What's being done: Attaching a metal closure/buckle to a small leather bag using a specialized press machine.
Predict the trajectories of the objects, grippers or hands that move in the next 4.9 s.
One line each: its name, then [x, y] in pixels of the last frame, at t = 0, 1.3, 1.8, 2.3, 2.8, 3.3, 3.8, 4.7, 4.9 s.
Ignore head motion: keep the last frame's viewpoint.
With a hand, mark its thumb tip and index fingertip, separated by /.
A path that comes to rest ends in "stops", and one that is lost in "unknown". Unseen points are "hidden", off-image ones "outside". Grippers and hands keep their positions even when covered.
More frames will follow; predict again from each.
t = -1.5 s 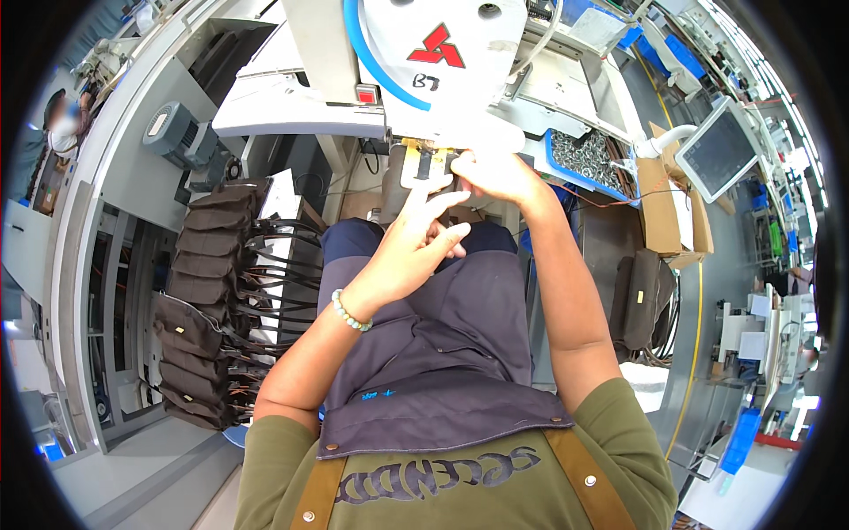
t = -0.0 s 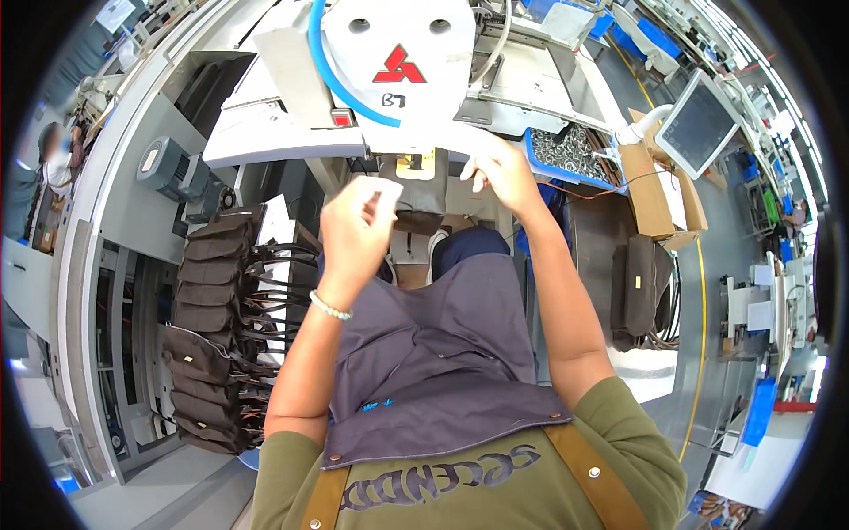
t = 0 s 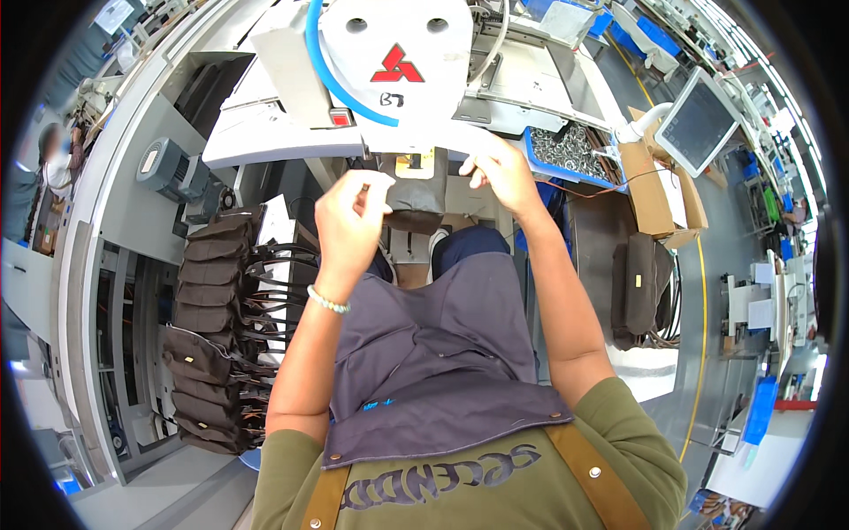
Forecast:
small dark brown zippered bag with plaid lining: [417, 199] [397, 297] [398, 289] [384, 275] [380, 274] [380, 273] [385, 283] [412, 315] [415, 317]
thread burner tool with orange cord: hidden [501, 164] [458, 152] [435, 230] [422, 234] [431, 233] [448, 195] [470, 143] [470, 143]
left hand: [388, 187]/[391, 185] [373, 274]/[352, 287] [389, 255]/[382, 235] [377, 231]/[376, 228] [373, 232]/[372, 228] [372, 228]/[370, 225] [371, 252]/[369, 249] [379, 290]/[386, 280] [383, 294]/[387, 280]
right hand: [468, 157]/[459, 134] [442, 222]/[437, 220] [462, 158]/[464, 152] [398, 219]/[386, 206] [386, 223]/[372, 218] [375, 220]/[365, 215] [425, 196]/[418, 184] [389, 283]/[377, 275] [390, 282]/[383, 282]

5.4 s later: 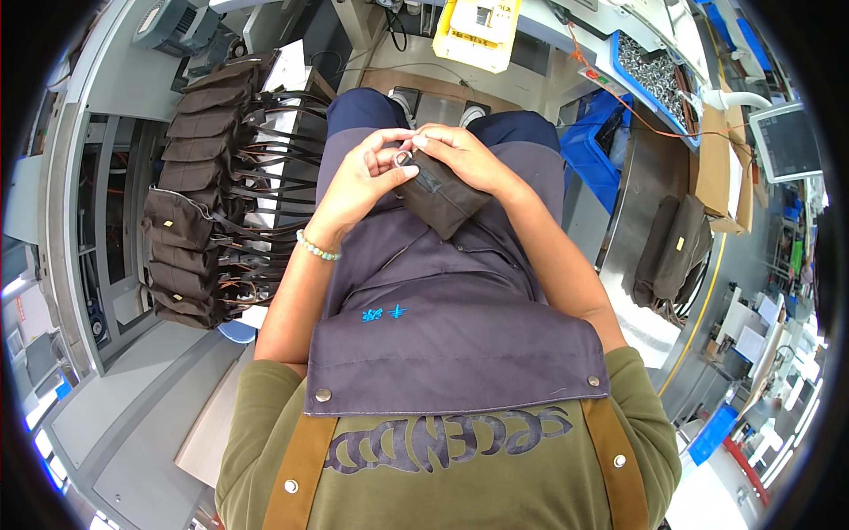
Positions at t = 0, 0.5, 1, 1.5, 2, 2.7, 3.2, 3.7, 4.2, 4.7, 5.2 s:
small dark brown zippered bag with plaid lining: [442, 193] [438, 191] [445, 189] [450, 193] [450, 195] [453, 195] [483, 203] [508, 218] [430, 173] [430, 178] [438, 166]
left hand: [412, 172]/[413, 138] [419, 137]/[430, 143] [425, 137]/[431, 137] [430, 139]/[435, 139] [429, 140]/[434, 139] [433, 145]/[441, 137] [402, 129]/[415, 136] [422, 139]/[436, 136] [377, 175]/[377, 149] [403, 236]/[399, 184] [352, 215]/[363, 183]
right hand: [418, 142]/[407, 151] [421, 171]/[425, 143] [442, 155]/[424, 141] [440, 162]/[425, 152] [439, 163]/[427, 154] [451, 150]/[427, 151] [489, 183]/[494, 178] [572, 271]/[576, 251] [484, 152]/[473, 121] [482, 149]/[463, 119] [511, 124]/[484, 101]

